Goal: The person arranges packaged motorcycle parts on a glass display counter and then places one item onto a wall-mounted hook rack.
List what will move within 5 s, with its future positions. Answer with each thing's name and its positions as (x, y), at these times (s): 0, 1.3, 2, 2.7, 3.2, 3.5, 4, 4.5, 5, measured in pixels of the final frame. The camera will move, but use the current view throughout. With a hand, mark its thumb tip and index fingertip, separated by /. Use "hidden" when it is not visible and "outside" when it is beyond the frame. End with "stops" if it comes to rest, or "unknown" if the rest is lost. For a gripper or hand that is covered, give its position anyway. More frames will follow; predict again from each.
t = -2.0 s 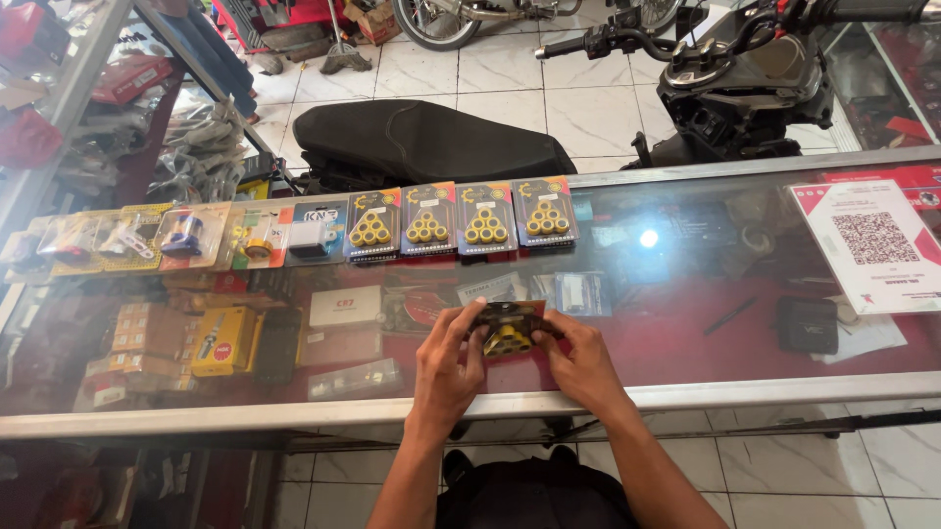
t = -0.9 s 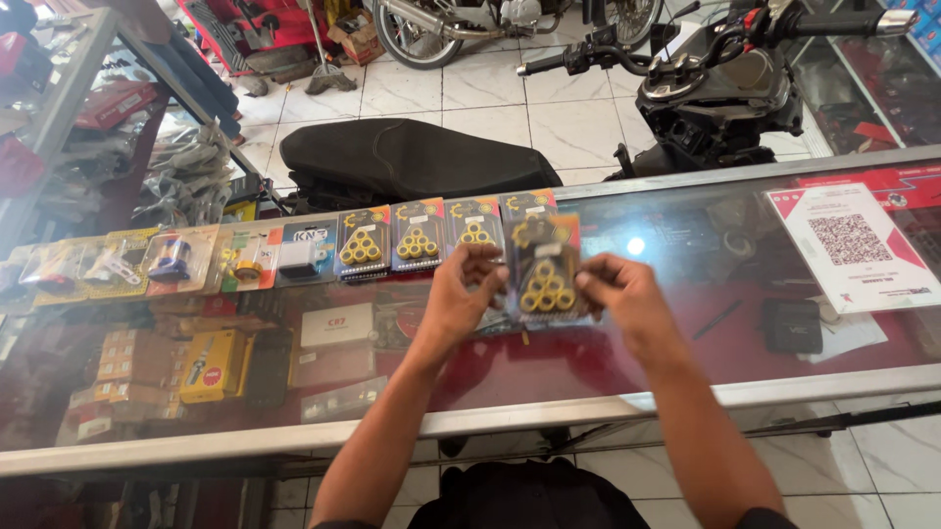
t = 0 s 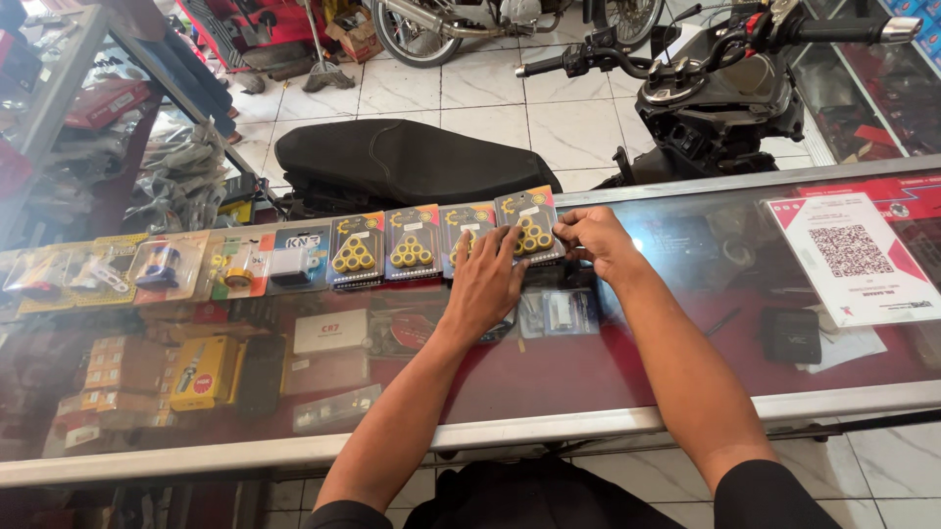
left hand: (525, 263)/(515, 225) (525, 262)/(516, 228) (517, 272)/(507, 236) (634, 370)/(643, 327) outside/(780, 513) outside outside outside outside
right hand: (555, 225)/(554, 227) (554, 224)/(558, 221) (566, 233)/(576, 222) (658, 390)/(673, 372) outside outside outside outside outside

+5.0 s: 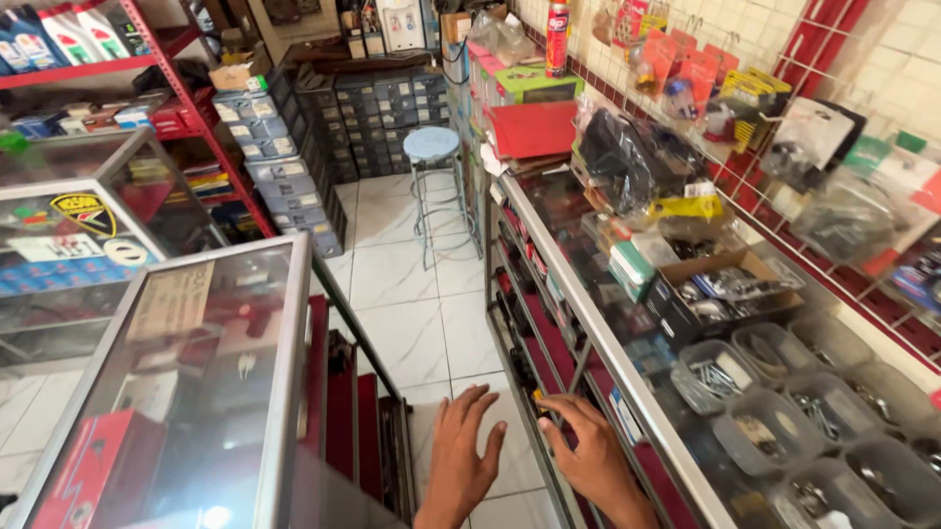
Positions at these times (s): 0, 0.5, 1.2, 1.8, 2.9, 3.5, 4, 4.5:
left hand: (501, 425)/(493, 395) (455, 310)/(449, 287) (482, 232)/(479, 213) (494, 193)/(491, 177) (429, 105)/(425, 92) (426, 85)/(421, 71) (431, 66)/(429, 55) (439, 51)/(438, 36)
right hand: (543, 421)/(544, 402) (493, 315)/(494, 300) (498, 214)/(498, 206) (508, 177)/(507, 173) (455, 98)/(458, 88) (443, 75)/(445, 64) (442, 60)/(445, 52) (448, 51)/(451, 42)

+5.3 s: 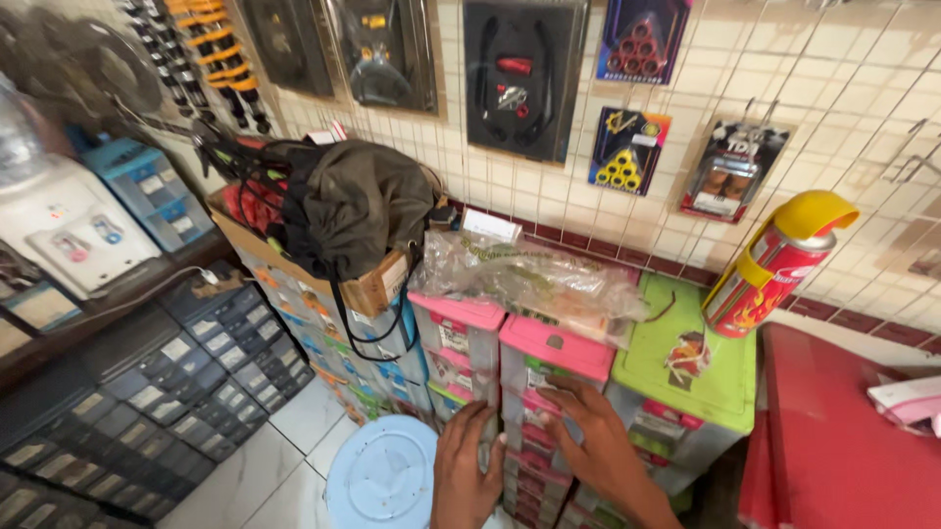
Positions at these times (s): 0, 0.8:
left hand: (502, 439)/(491, 407) (518, 358)/(512, 329)
right hand: (549, 421)/(544, 390) (570, 319)/(569, 289)

